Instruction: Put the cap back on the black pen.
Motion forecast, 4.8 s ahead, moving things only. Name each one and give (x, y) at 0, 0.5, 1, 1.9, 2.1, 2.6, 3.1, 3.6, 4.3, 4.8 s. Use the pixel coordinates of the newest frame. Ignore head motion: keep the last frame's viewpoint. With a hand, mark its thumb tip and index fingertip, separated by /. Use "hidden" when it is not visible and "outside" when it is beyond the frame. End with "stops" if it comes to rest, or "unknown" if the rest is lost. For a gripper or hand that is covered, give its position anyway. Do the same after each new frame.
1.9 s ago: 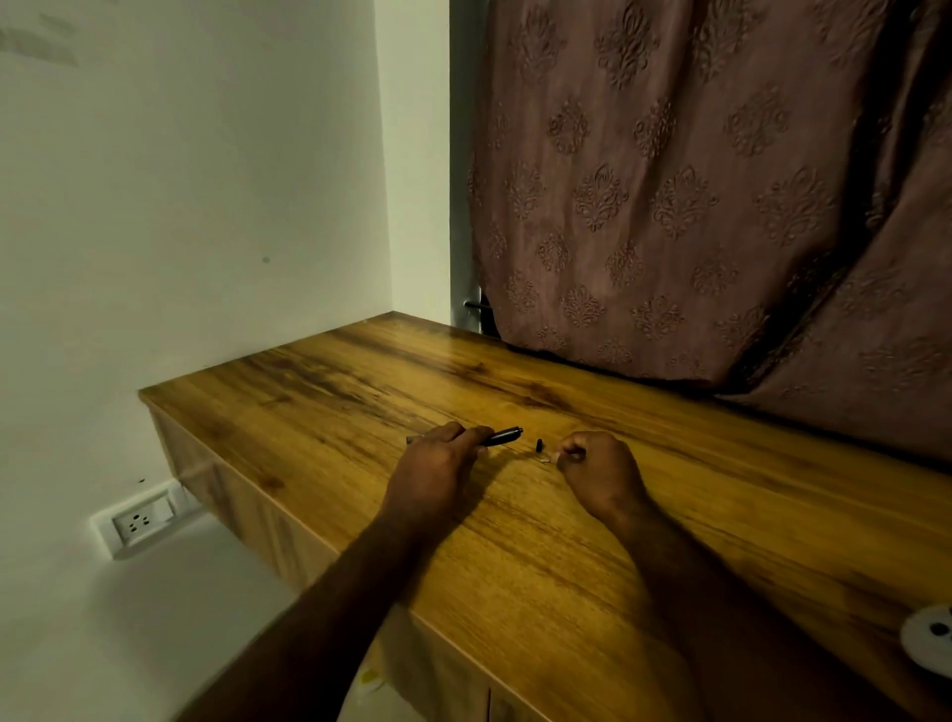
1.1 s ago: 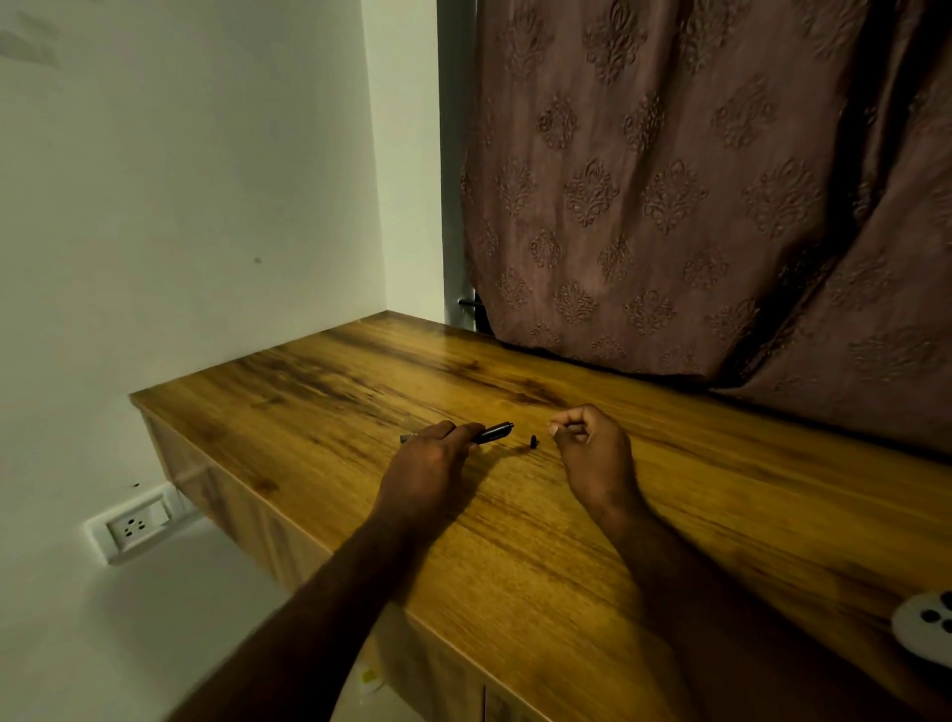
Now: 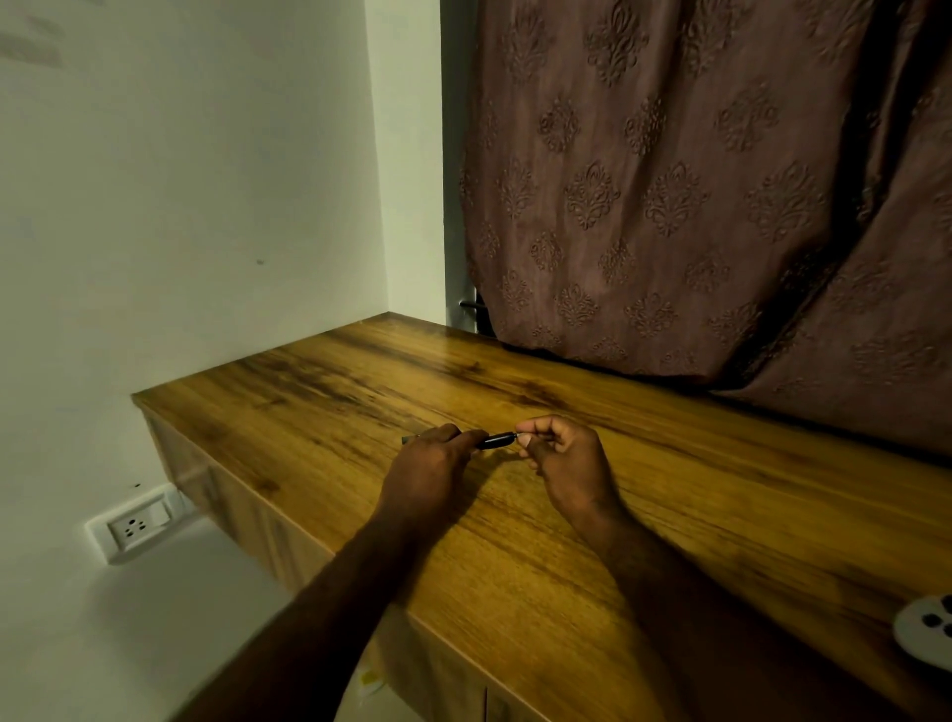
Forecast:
small black pen cap: hidden hidden hidden hidden hidden (535, 441) (541, 424) (521, 425) (518, 431) (518, 421)
right hand: (524, 435)/(516, 427) (521, 440)/(515, 431) (520, 431)/(514, 432) (520, 432)/(517, 440) (524, 424)/(521, 443) (531, 446)/(534, 427) (545, 429)/(539, 419) (529, 429)/(527, 421) (522, 420)/(520, 431) (524, 414)/(521, 417)

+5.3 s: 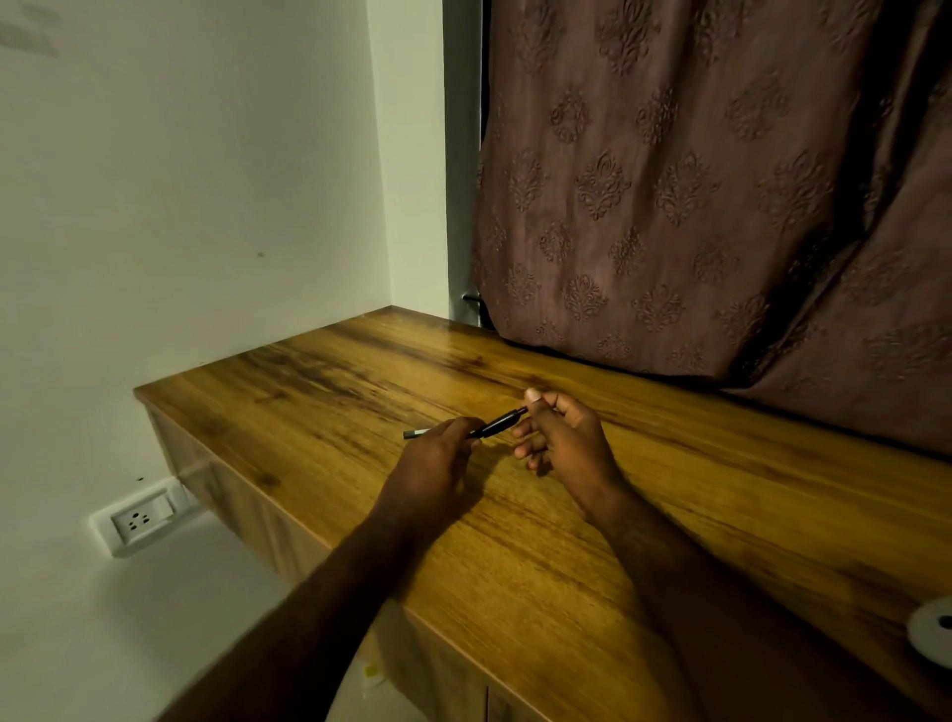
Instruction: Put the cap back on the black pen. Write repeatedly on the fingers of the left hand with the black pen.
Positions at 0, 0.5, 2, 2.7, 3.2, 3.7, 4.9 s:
black pen: (494, 427) (509, 422) (529, 381) (527, 370) (536, 371) (535, 368) (566, 357)
small black pen cap: (524, 409) (550, 397) (577, 335) (572, 319) (583, 322) (580, 316) (625, 321)
left hand: (487, 442)/(490, 420) (488, 442)/(488, 440) (416, 407)/(483, 437) (404, 405)/(480, 441) (387, 416)/(474, 433) (399, 420)/(475, 432) (480, 416)/(465, 380)
right hand: (527, 393)/(520, 411) (554, 382)/(550, 397) (577, 323)/(547, 364) (573, 307)/(542, 353) (586, 309)/(552, 354) (582, 304)/(549, 353) (626, 308)/(588, 340)

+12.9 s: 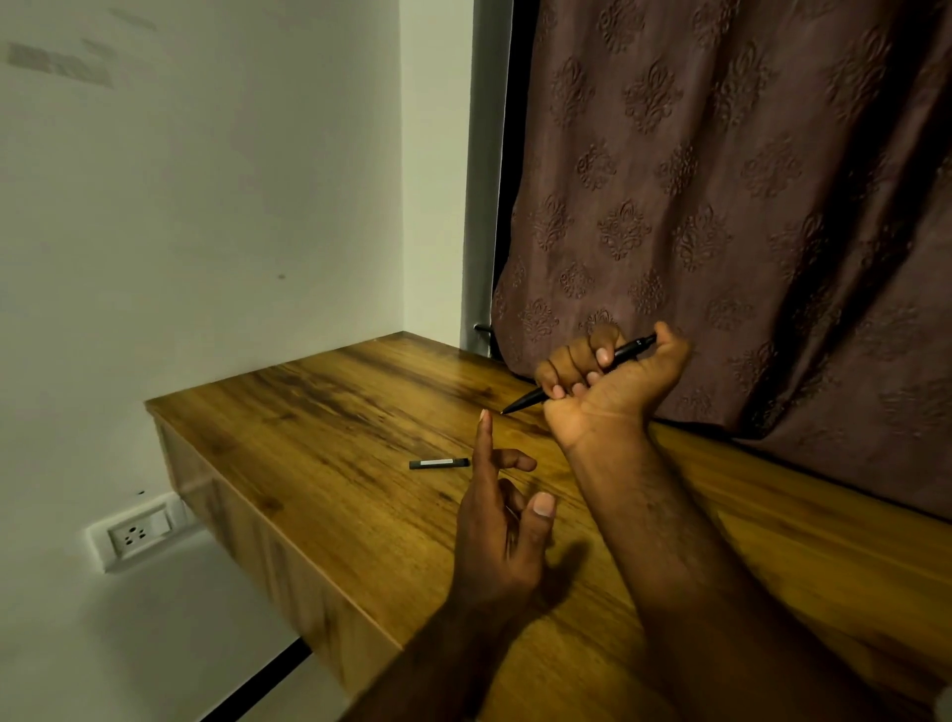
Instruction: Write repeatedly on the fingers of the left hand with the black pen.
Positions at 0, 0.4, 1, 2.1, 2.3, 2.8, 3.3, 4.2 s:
black pen: (579, 375) (574, 371) (569, 366) (507, 391) (535, 367) (536, 353) (532, 356) (530, 363)
small black pen cap: (652, 339) (643, 332) (632, 323) (548, 339) (586, 330) (590, 307) (583, 311) (584, 322)

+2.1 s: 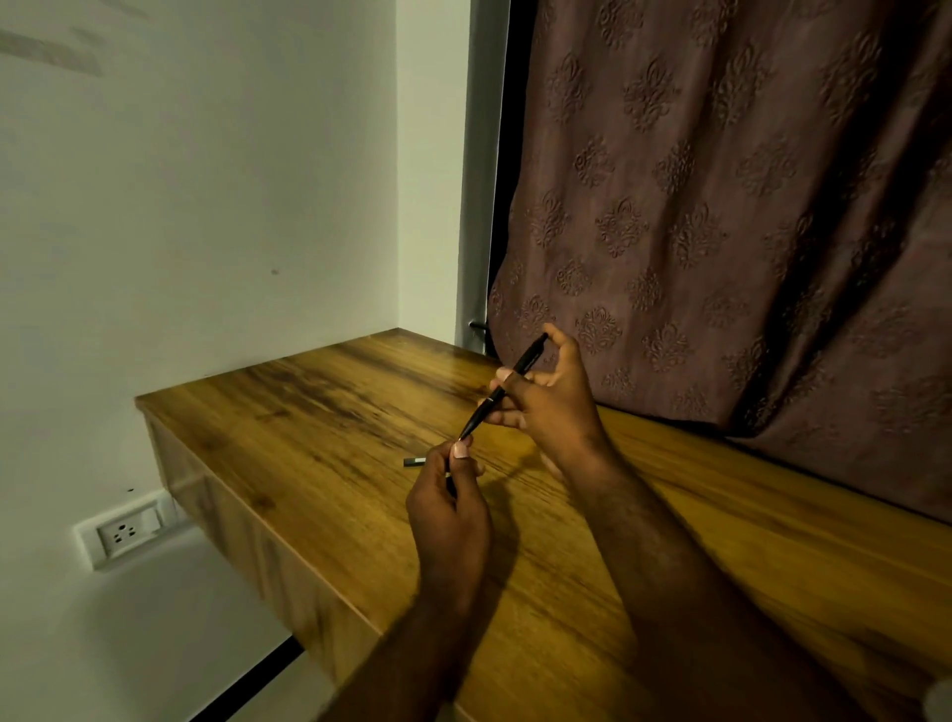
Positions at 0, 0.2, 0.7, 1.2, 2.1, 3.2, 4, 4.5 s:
black pen: (503, 389) (531, 364) (532, 350) (527, 353) stops
small black pen cap: (544, 336) (583, 327) (586, 304) (579, 308) stops
left hand: (461, 442)/(480, 443) (508, 457)/(465, 404) (524, 483)/(451, 401) (528, 483)/(454, 400) stops
right hand: (501, 375)/(543, 324) (530, 350)/(582, 315) (535, 334)/(586, 291) (526, 338)/(576, 296) (528, 343)/(574, 309) (533, 334)/(578, 296) (537, 337)/(582, 290) (533, 339)/(571, 299)

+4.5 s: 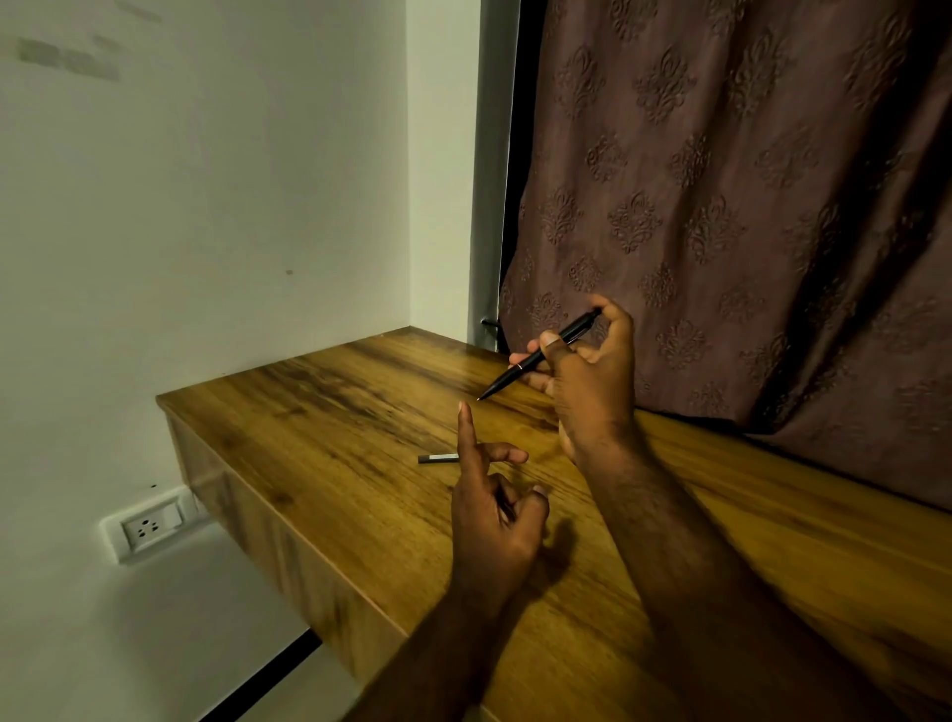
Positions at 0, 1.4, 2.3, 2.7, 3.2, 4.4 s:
right hand: (548, 337)/(585, 296) (530, 343)/(585, 299) (532, 340)/(589, 296) (527, 340)/(581, 290) (532, 334)/(586, 281) (537, 330)/(584, 285)

